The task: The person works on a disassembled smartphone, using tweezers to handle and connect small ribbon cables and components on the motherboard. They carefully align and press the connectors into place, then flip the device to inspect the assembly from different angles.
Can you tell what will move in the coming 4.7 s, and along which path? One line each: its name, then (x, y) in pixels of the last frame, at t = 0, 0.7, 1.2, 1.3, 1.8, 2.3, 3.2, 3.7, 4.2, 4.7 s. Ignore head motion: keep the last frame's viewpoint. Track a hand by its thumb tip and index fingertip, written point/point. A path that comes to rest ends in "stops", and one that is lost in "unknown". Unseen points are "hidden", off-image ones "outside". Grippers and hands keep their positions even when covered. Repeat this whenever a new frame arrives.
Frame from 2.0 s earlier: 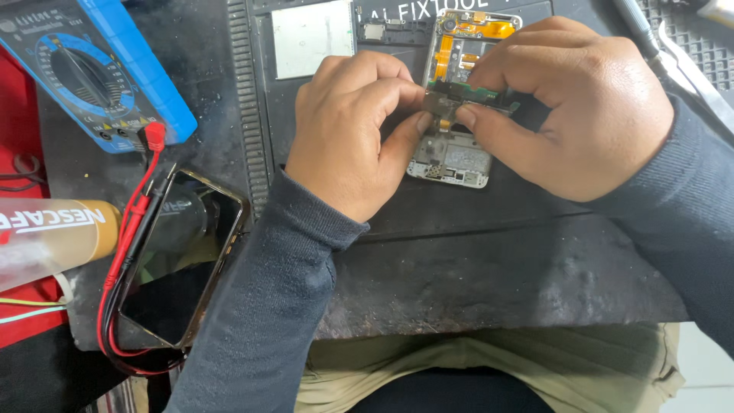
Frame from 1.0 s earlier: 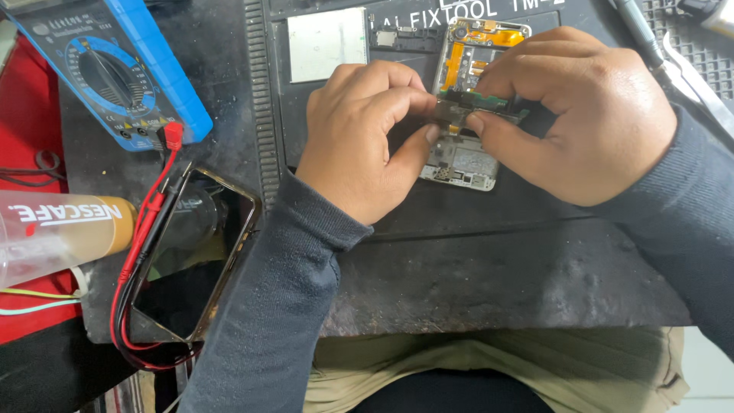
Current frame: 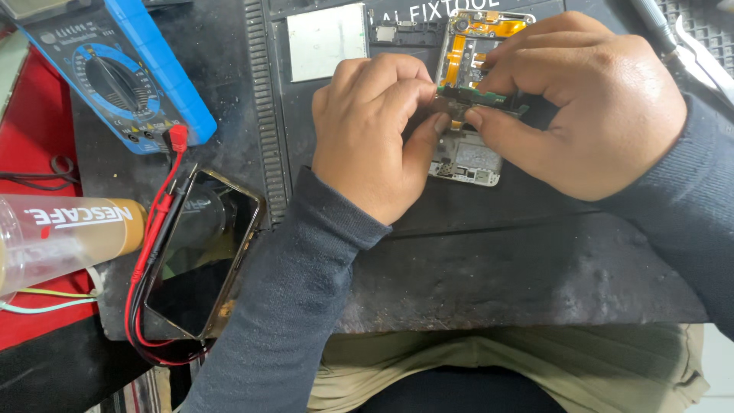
opened smartphone chassis with orange ribbon cables: (476, 83) (476, 91) (467, 97) (469, 100) (470, 101) (473, 102) (475, 137) (483, 13) (374, 69) (377, 65)
green phone motherboard: (478, 102) (482, 108) (459, 132) (466, 134) (465, 135) (461, 155) (432, 159) outside outside outside
silver metal tweezers: (708, 65) (708, 65) (708, 65) (708, 65) (708, 65) (708, 65) (708, 65) (708, 65) (710, 73) outside
left hand: (438, 117)/(433, 110) (441, 126)/(432, 108) (436, 139)/(449, 119) (436, 137)/(445, 119) (441, 134)/(445, 117) (421, 171)/(448, 113) (453, 198)/(381, 55) outside outside outside
right hand: (470, 114)/(495, 98) (476, 118)/(498, 100) (475, 120)/(471, 117) (508, 70)/(480, 88) outside unknown

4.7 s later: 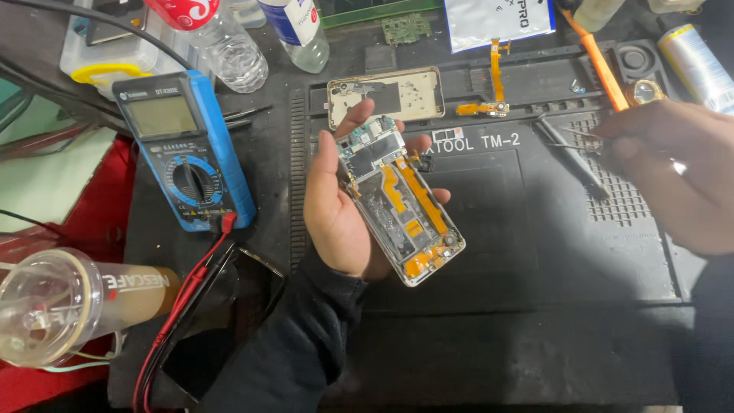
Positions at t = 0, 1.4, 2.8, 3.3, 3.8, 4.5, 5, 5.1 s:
opened smartphone chassis with orange ribbon cables: (398, 201) (438, 213) (433, 215) (424, 211) (450, 212) (472, 242) stops
green phone motherboard: (372, 148) (407, 161) (398, 166) (382, 168) (410, 184) (452, 198) stops
silver metal tweezers: (587, 143) (460, 188) (532, 128) (561, 200) (535, 202) stops
left hand: (321, 137)/(372, 106) (381, 160)/(403, 141) (352, 163)/(401, 131) (351, 179)/(385, 127) (397, 209)/(409, 142) (436, 216)/(457, 165) stops
right hand: (625, 142)/(602, 131) (468, 188)/(467, 190) (552, 141)/(539, 126) (532, 193)/(529, 156) (450, 254)/(446, 216) (476, 247)/(465, 237) (477, 244)/(471, 242) (480, 255)/(474, 243)

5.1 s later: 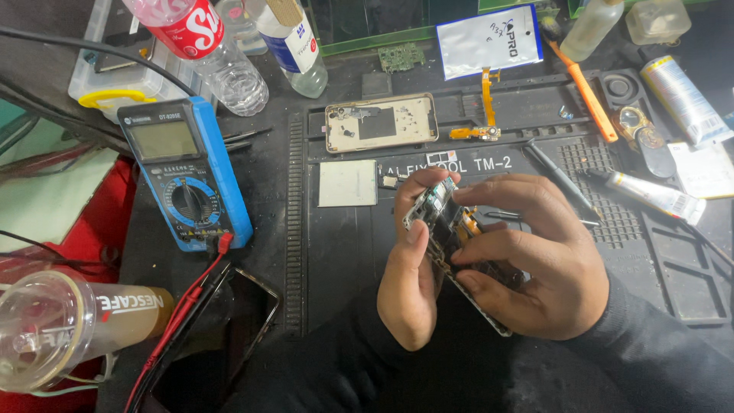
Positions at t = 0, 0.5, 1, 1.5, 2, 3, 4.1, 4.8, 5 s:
opened smartphone chassis with orange ribbon cables: (461, 255) (432, 223) (440, 201) (436, 209) (472, 242) (442, 225) (424, 249) (428, 260) (428, 260)
green phone motherboard: (437, 212) (393, 197) (397, 170) (404, 167) (474, 195) (457, 194) (456, 221) (455, 227) (455, 227)
left hand: (420, 230)/(443, 183) (374, 221)/(388, 165) (391, 167)/(390, 148) (377, 173)/(399, 162) (460, 212)/(479, 189) (478, 252)/(421, 147) (446, 251)/(485, 206) (328, 167)/(320, 168) (344, 174)/(336, 160)
right hand: (467, 267)/(461, 255) (441, 283)/(462, 175) (468, 248)/(495, 156) (549, 181)/(558, 173) (499, 200)/(505, 183) (493, 208)/(484, 186) (535, 155)/(532, 149) (457, 99)/(451, 99) (497, 133)/(491, 137)

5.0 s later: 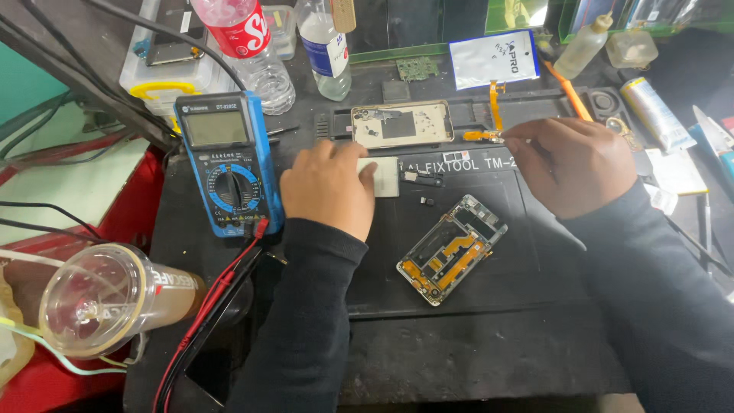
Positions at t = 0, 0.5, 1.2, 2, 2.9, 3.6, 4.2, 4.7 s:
opened smartphone chassis with orange ribbon cables: (452, 250) (450, 248) (461, 247) (476, 246) (480, 247) (529, 236) (520, 223) (509, 229)
green phone motherboard: (477, 219) (476, 218) (488, 219) (499, 218) (483, 217) (496, 194) (490, 184) (486, 192)
small black camera module: (427, 201) (427, 198) (481, 191) (487, 182) (515, 160) (523, 152) (494, 176) (487, 183)
left hand: (372, 172)/(366, 160) (428, 202)/(427, 193) (478, 197)/(479, 189) (470, 182)/(469, 178) (464, 314)/(426, 225) (519, 283)/(480, 202) (484, 199)/(482, 162) (481, 195)/(481, 174)
right hand: (516, 137)/(508, 141) (496, 210)/(475, 195) (499, 200)/(488, 187) (490, 186)/(495, 177) (511, 165)/(518, 162) (519, 155)/(528, 152) (499, 181)/(503, 173) (491, 191)/(493, 182)

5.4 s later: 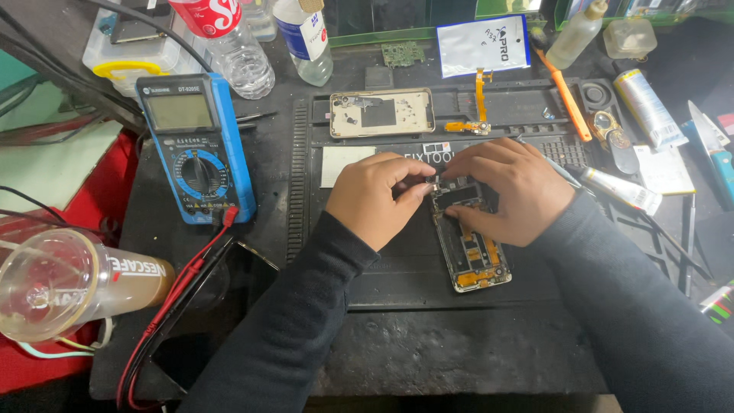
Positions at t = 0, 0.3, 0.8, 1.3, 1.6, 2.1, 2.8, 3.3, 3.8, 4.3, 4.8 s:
opened smartphone chassis with orange ribbon cables: (469, 234) (477, 234) (476, 237) (476, 238) (476, 239) (472, 236) (472, 238) (476, 239) (487, 240) (492, 245) (493, 246)
left hand: (427, 186)/(430, 173) (434, 189)/(440, 170) (440, 193)/(441, 176) (435, 192)/(439, 181) (437, 191)/(440, 181) (438, 193)/(441, 181) (433, 201)/(437, 171) (436, 192)/(440, 177) (431, 192)/(432, 186) (439, 188)/(438, 179) (435, 196)/(437, 177)
right hand: (450, 210)/(445, 177) (451, 201)/(451, 173) (468, 180)/(456, 176) (464, 180)/(454, 175) (459, 181)/(454, 172) (456, 184)/(449, 176) stops

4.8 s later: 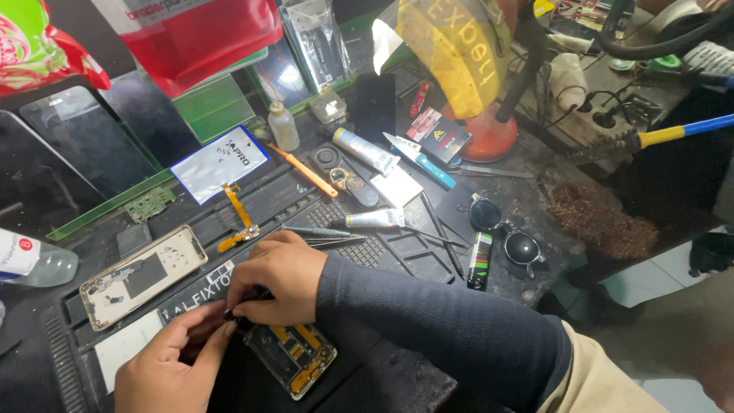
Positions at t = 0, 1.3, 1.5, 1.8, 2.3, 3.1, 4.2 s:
small black camera module: (229, 314) (231, 315) (231, 314) (230, 315) (231, 314) (245, 306) (241, 304)
right hand: (239, 310)/(233, 306) (241, 308)/(236, 304) (240, 309)/(237, 305) (243, 307)/(236, 305) (240, 309)/(237, 304) (259, 298)/(248, 291) (258, 296)/(252, 289)

